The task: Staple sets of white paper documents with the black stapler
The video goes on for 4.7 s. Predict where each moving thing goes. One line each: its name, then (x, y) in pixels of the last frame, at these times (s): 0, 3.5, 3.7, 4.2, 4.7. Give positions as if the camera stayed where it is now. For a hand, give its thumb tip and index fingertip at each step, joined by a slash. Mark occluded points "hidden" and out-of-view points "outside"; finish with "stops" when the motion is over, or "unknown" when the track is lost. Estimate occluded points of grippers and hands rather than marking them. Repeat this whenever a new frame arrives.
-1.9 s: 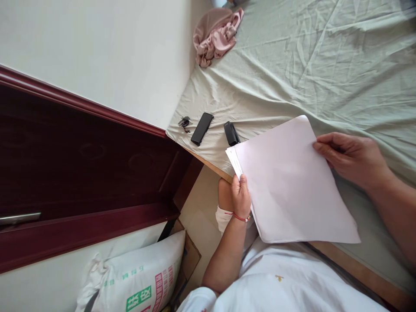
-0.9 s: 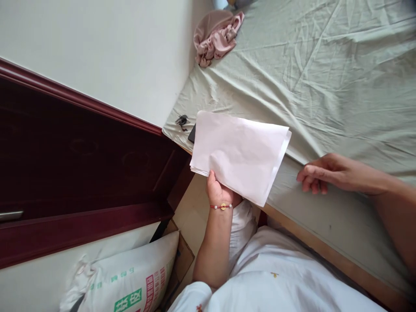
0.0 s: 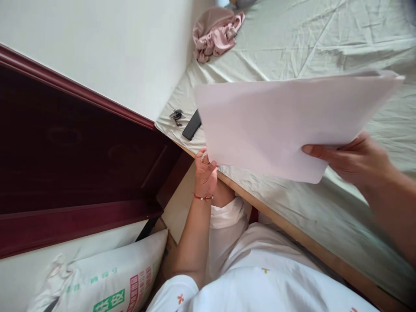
stack of white paper sheets: (286, 126) (272, 121) (270, 113) (270, 118) (277, 122)
left hand: (218, 159)/(207, 150) (225, 150)/(223, 145) (223, 150)/(221, 142) (231, 158)/(224, 148) (226, 158)/(222, 150)
right hand: (303, 151)/(309, 138) (288, 130)/(288, 111) (287, 124)/(287, 99) (287, 137)/(288, 115) (286, 139)/(287, 120)

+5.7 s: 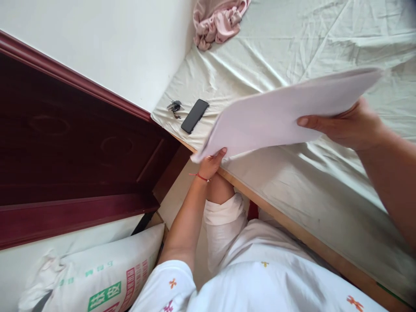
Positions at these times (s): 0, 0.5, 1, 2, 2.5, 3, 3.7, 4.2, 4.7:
stack of white paper sheets: (283, 114) (285, 145) (281, 171) (282, 183) (286, 186) (292, 185) (286, 180) stops
left hand: (227, 148)/(226, 149) (212, 171)/(227, 155) (238, 168)/(234, 157) (235, 160)/(231, 144) (237, 160)/(235, 149) (235, 150)/(239, 146) (236, 147)/(231, 152) (235, 146)/(235, 147) (224, 133)/(222, 137)
right hand: (297, 125)/(301, 107) (311, 147)/(317, 138) unknown

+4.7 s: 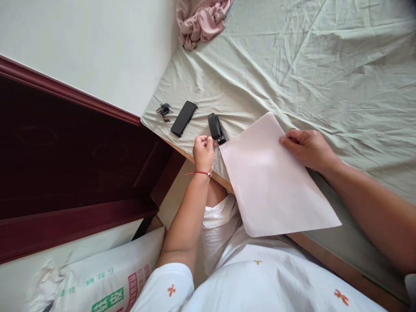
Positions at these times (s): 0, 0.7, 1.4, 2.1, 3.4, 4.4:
stack of white paper sheets: (276, 179) (281, 181) (287, 180) (286, 177) (277, 179) (278, 180)
black stapler: (216, 128) (218, 135) stops
left hand: (212, 134)/(211, 138) (223, 135)/(215, 150) (225, 137)/(216, 153) (227, 139)/(217, 154) (237, 164)/(234, 160) (221, 164)/(224, 165)
right hand: (281, 141)/(286, 149) (281, 143)/(284, 149) (285, 140)/(287, 146) (285, 140)/(287, 146) (280, 143)/(281, 139) (282, 140)/(280, 139)

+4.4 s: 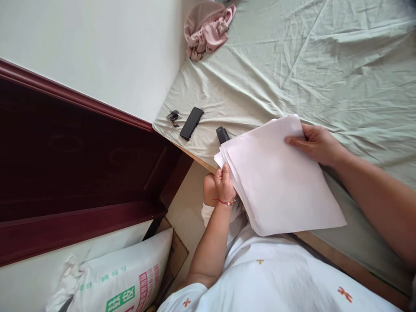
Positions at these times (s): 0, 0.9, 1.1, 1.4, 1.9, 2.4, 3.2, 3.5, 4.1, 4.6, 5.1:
right hand: (285, 140)/(283, 139) (286, 143)/(281, 138) (286, 139)/(282, 135) (285, 143)/(280, 140) (284, 144)/(280, 142) (285, 141)/(291, 143) (285, 140)/(298, 146) (284, 140)/(296, 146) (288, 133)/(292, 138) (288, 133)/(291, 138) (286, 136)/(291, 141)

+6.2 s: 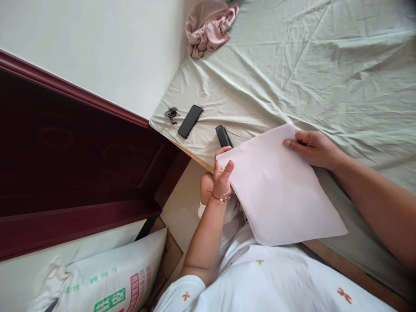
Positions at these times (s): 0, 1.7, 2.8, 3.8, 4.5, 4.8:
stack of white paper sheets: (281, 186) (284, 192) (277, 185) (278, 185) (287, 191) (289, 192)
left hand: (232, 161)/(228, 148) (231, 158)/(233, 153) (230, 162)/(234, 168) (230, 163)/(232, 164) (236, 165)/(232, 160) (233, 158)/(233, 158)
right hand: (281, 145)/(286, 151) (281, 144)/(286, 150) (286, 138)/(280, 143) (281, 143)/(281, 148) (280, 148)/(296, 151) (281, 144)/(299, 149)

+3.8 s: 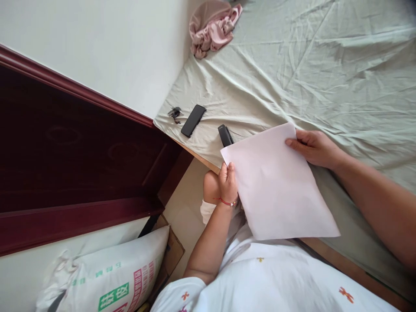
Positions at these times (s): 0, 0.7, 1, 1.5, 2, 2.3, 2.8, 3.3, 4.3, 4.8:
stack of white paper sheets: (278, 184) (287, 190) (289, 191) (289, 187) (281, 183) (290, 190) (290, 189) (286, 185) (286, 181) (286, 180)
left hand: (231, 162)/(233, 163) (237, 164)/(233, 159) (234, 157)/(234, 158) (238, 157)/(233, 162) (232, 156)/(226, 160) (233, 158)/(230, 153) (228, 155)/(224, 153) (231, 153)/(227, 155) (234, 153)/(230, 155) (230, 149)/(229, 140)
right hand: (282, 143)/(282, 148) (280, 147)/(297, 150) (281, 143)/(299, 149) (284, 139)/(302, 146) (284, 140)/(291, 149) (285, 141)/(292, 150) (286, 139)/(289, 147) (286, 137)/(290, 146) stops

